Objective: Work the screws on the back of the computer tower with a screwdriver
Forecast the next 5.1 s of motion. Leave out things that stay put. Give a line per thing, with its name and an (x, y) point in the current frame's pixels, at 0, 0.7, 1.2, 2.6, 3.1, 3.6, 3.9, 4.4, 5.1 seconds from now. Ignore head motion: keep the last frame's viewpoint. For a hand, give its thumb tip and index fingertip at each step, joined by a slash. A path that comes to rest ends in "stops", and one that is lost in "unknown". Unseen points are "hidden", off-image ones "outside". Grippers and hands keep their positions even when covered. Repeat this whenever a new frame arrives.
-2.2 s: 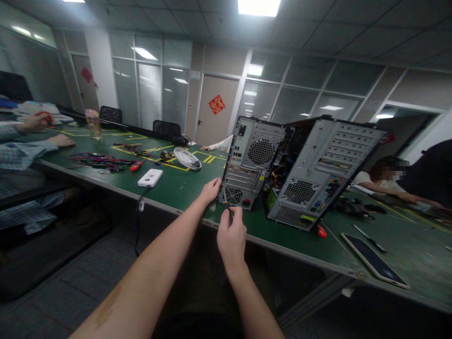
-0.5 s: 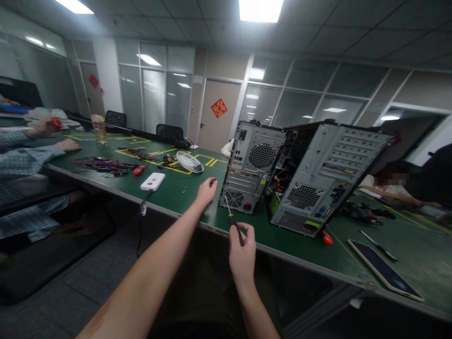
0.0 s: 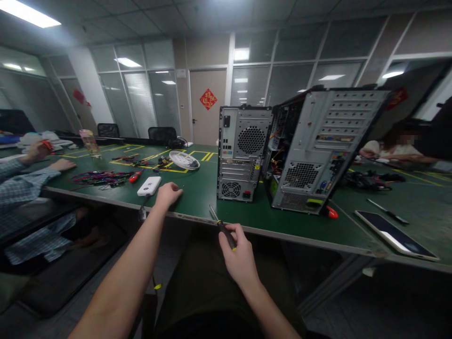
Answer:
black and yellow screwdriver: (223, 229) (268, 226) (264, 233) (259, 235) (256, 234) (257, 227) (257, 223) (258, 220) (259, 219)
left hand: (181, 191)/(178, 190) (239, 193)/(238, 192) (243, 197)/(243, 197) (242, 200)/(240, 202) (242, 197)/(241, 200) (250, 193)/(250, 193) (253, 190)/(252, 190) (255, 187)/(255, 188) (255, 186)/(255, 187)
right hand: (221, 231)/(221, 231) (269, 231)/(268, 226) (266, 240)/(264, 234) (259, 243)/(258, 235) (256, 242)/(254, 233) (255, 240)/(252, 224) (253, 237)/(252, 219) stops

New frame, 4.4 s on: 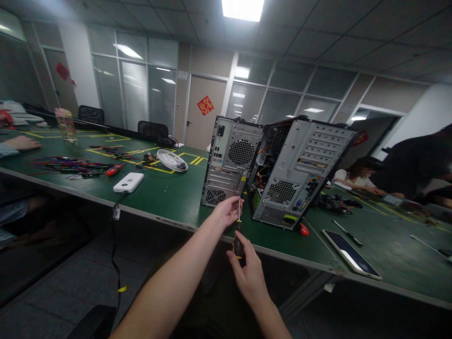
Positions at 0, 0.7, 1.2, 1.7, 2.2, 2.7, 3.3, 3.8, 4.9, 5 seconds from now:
black and yellow screwdriver: (239, 232) (240, 230) (241, 231) (241, 230) (241, 230) (244, 229) (245, 231) (247, 237) stops
left hand: (239, 198)/(240, 198) (240, 197)/(240, 197) (240, 196)/(241, 197) (242, 194)/(240, 196) (240, 194)/(240, 196) (244, 197)/(242, 198) (245, 203)/(247, 200) (247, 205)/(248, 204) (243, 208)/(246, 206) (242, 208)/(245, 206)
right hand: (230, 249)/(233, 231) (233, 247)/(235, 230) (234, 245)/(237, 228) (231, 246)/(236, 227) (232, 245)/(236, 226) (235, 242)/(238, 222) (234, 241)/(236, 218) (236, 246)/(235, 224) (242, 246)/(235, 233) (240, 246)/(234, 234)

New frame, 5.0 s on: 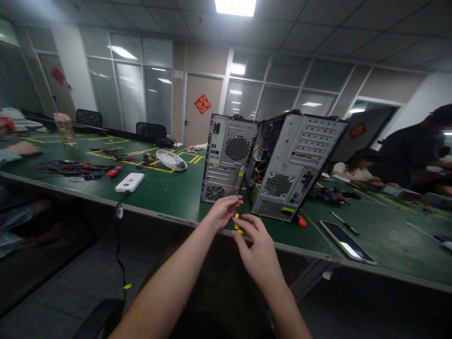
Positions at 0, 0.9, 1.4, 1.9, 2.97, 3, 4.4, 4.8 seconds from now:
left hand: (238, 199)/(241, 197) (237, 198)/(239, 198) (202, 176)/(199, 177) (217, 192)/(210, 179) stops

